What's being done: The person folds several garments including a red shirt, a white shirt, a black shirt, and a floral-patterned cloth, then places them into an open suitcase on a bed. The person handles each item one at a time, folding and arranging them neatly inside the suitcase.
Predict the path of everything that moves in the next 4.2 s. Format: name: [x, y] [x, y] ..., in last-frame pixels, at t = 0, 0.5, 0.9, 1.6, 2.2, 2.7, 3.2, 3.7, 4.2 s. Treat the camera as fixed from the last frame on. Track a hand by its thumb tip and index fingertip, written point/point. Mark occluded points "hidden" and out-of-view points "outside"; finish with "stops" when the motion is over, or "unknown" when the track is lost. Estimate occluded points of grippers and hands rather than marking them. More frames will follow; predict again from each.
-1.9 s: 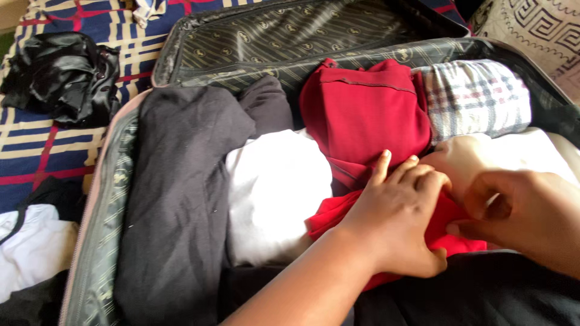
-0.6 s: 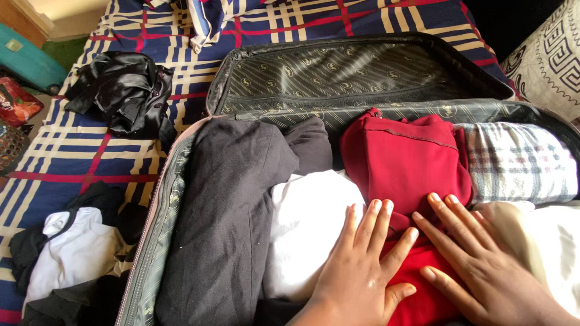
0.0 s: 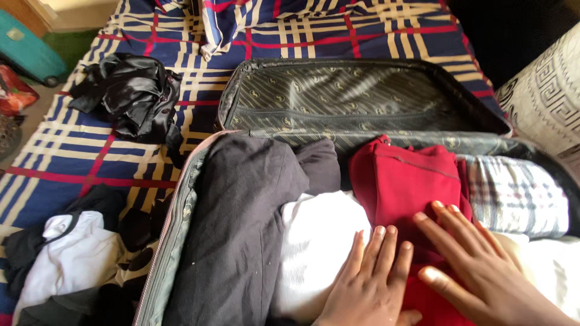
white shirt: [72, 256] [72, 256] [72, 256] [84, 250] hidden hidden hidden hidden hidden
left hand: [423, 317]/[407, 244] [261, 188]/[222, 136] [96, 200]/[59, 175] [76, 240]/[68, 235] unknown
right hand: [432, 277]/[425, 215] [307, 164]/[311, 116] [123, 201]/[127, 156] [115, 231]/[134, 228] unknown

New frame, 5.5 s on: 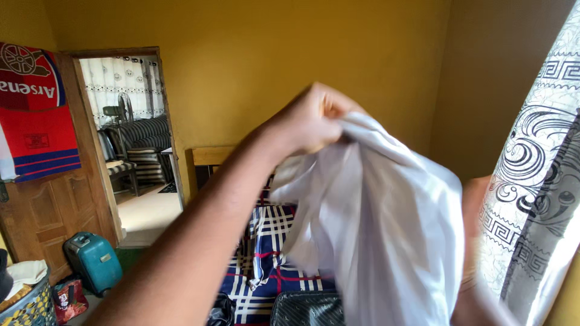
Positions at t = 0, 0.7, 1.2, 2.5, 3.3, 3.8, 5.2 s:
white shirt: [381, 222] [401, 235] [365, 246] [331, 249] [340, 279] [352, 263] [378, 232]
left hand: [344, 132]/[371, 125] [312, 174]/[341, 187] [290, 168]/[307, 191] [209, 170]/[214, 173] [369, 189]/[350, 206] [352, 193]/[335, 192] [329, 187]/[315, 150]
right hand: [420, 192]/[388, 192] [411, 158]/[382, 158] [438, 197]/[408, 195] [473, 194]/[474, 175] [340, 211]/[336, 188] [366, 212]/[364, 193] [461, 170]/[458, 155]

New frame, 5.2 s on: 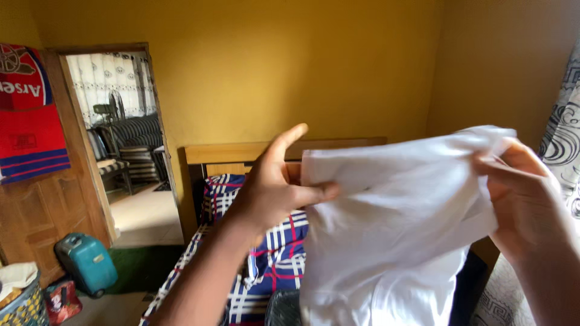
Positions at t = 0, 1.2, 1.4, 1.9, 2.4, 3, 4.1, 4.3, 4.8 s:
white shirt: [390, 226] [370, 251] [364, 255] [361, 247] [392, 253] [373, 242] [375, 205] [360, 217] [351, 231]
left hand: [337, 180]/[320, 139] [324, 190]/[349, 195] [322, 191]/[365, 212] [368, 186]/[377, 205] [375, 188]/[386, 208] [346, 191]/[357, 211] [330, 172]/[334, 168] [304, 174]/[340, 177] [307, 190]/[328, 193]
right hand: [479, 158]/[475, 142] [396, 210]/[402, 220] [397, 219]/[399, 233] [405, 187]/[426, 180] [446, 207]/[400, 205] [421, 204]/[401, 198] [379, 192]/[372, 180] [390, 180]/[363, 179] [392, 195]/[363, 194]

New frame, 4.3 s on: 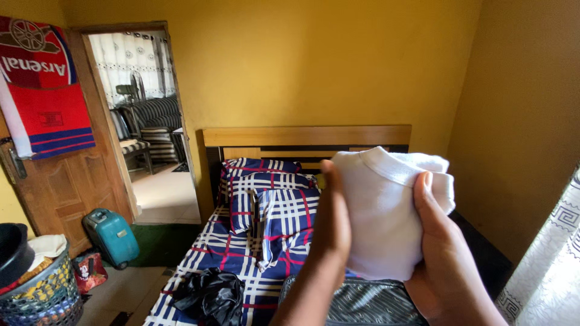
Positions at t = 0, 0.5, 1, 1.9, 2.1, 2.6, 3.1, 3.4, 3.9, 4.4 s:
white shirt: [385, 213] [372, 228] [400, 319] outside outside outside outside outside outside outside
left hand: [324, 163]/[361, 167] [326, 181]/[346, 185] [351, 264]/[383, 271] outside outside outside outside outside outside outside
right hand: [425, 173]/[389, 171] [420, 190]/[385, 187] [419, 287]/[395, 289] outside outside outside outside outside outside outside

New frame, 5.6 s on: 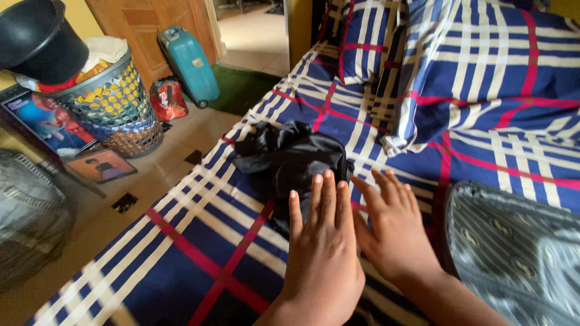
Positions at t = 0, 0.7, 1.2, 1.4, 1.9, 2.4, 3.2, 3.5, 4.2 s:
black satin shirt: [292, 168] [309, 188] outside hidden hidden hidden hidden hidden hidden
left hand: [348, 241]/[336, 184] [349, 228]/[307, 165] unknown
right hand: [351, 211]/[355, 172] [352, 161]/[337, 180] unknown

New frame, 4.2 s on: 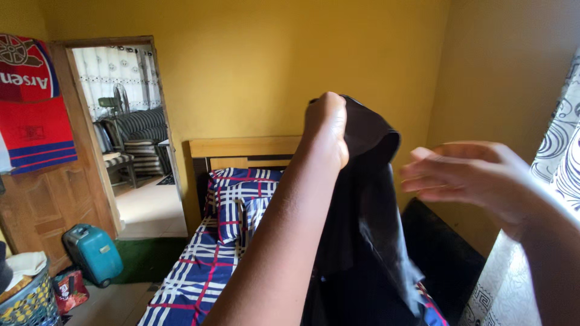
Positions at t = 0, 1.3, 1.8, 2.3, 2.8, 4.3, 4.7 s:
black satin shirt: [362, 226] [406, 242] [366, 232] [369, 261] [371, 245] [372, 239] [368, 233]
left hand: [353, 100]/[354, 99] [394, 175]/[380, 178] [386, 144]/[369, 130] [334, 193]/[332, 203] [372, 163]/[361, 140] [322, 176]/[316, 172] [354, 130]/[351, 126]
right hand: [414, 154]/[414, 167] [410, 135]/[396, 149] [368, 187]/[372, 186] [370, 202]/[394, 213] [391, 180]/[386, 185] [417, 161]/[413, 166] [367, 170]/[370, 154]

